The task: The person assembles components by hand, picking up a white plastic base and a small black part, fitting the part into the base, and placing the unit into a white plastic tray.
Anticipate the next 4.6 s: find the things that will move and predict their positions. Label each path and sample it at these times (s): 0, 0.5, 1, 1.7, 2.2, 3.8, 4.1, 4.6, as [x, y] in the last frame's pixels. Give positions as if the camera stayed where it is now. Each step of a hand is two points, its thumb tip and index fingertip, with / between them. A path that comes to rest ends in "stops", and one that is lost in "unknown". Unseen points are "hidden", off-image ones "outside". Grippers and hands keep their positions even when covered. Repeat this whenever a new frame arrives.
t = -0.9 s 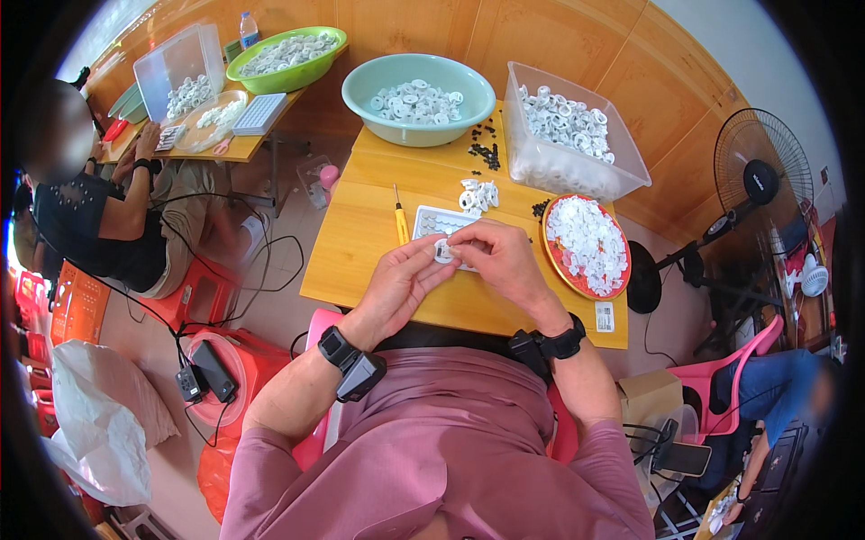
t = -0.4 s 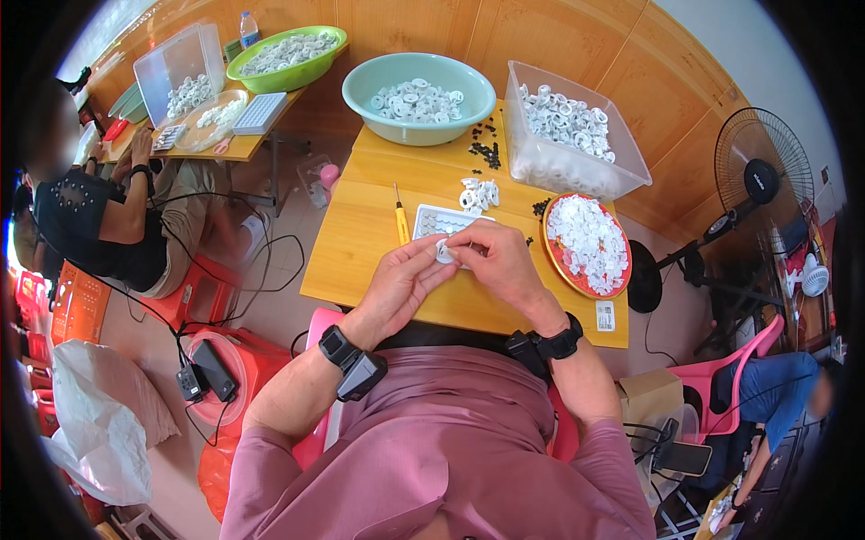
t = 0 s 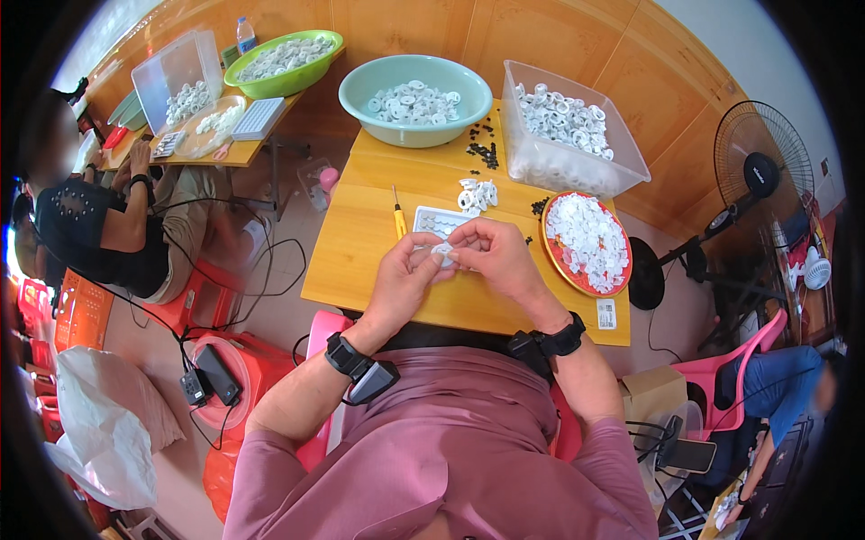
small round white plastic base: [442, 254] [439, 259] [444, 249] [440, 254] [431, 239] [440, 224] [407, 217] [400, 217]
left hand: [440, 253]/[445, 241] [437, 255]/[437, 249] [428, 244]/[440, 238] [432, 252]/[440, 240] [429, 244]/[430, 229] [417, 231]/[433, 221] [391, 222]/[404, 209] [387, 221]/[397, 209]
right hand: [455, 250]/[454, 243] [453, 257]/[449, 249] [456, 253]/[455, 238] [451, 261]/[447, 247] [443, 260]/[447, 242] [452, 212]/[456, 215] [448, 225]/[440, 216] [472, 267]/[453, 251]

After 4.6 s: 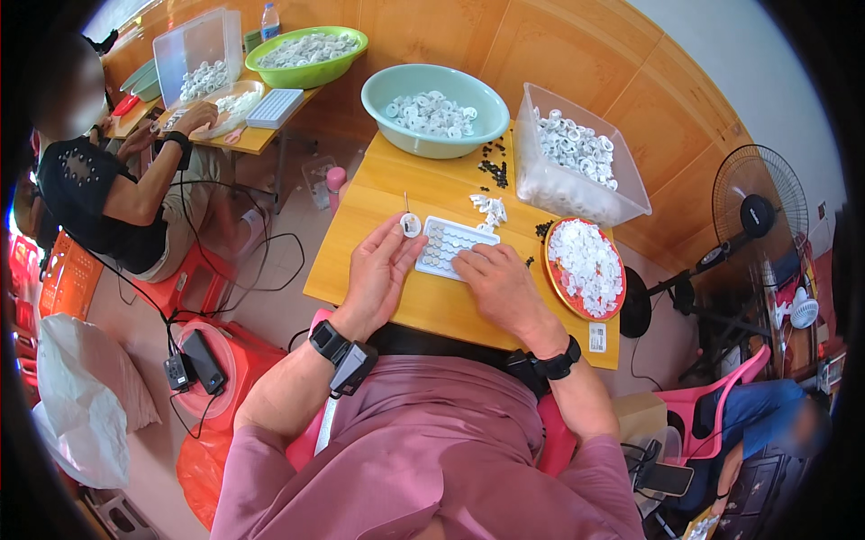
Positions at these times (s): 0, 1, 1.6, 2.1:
small round white plastic base: [409, 224] [436, 245] [447, 253] [447, 256]
left hand: [397, 227]/[407, 216] [422, 244]/[436, 236] [434, 253]/[447, 245] [435, 254]/[448, 247]
right hand: [475, 281]/[458, 263] [467, 258]/[467, 260] [462, 260]/[469, 264] [461, 264]/[465, 263]

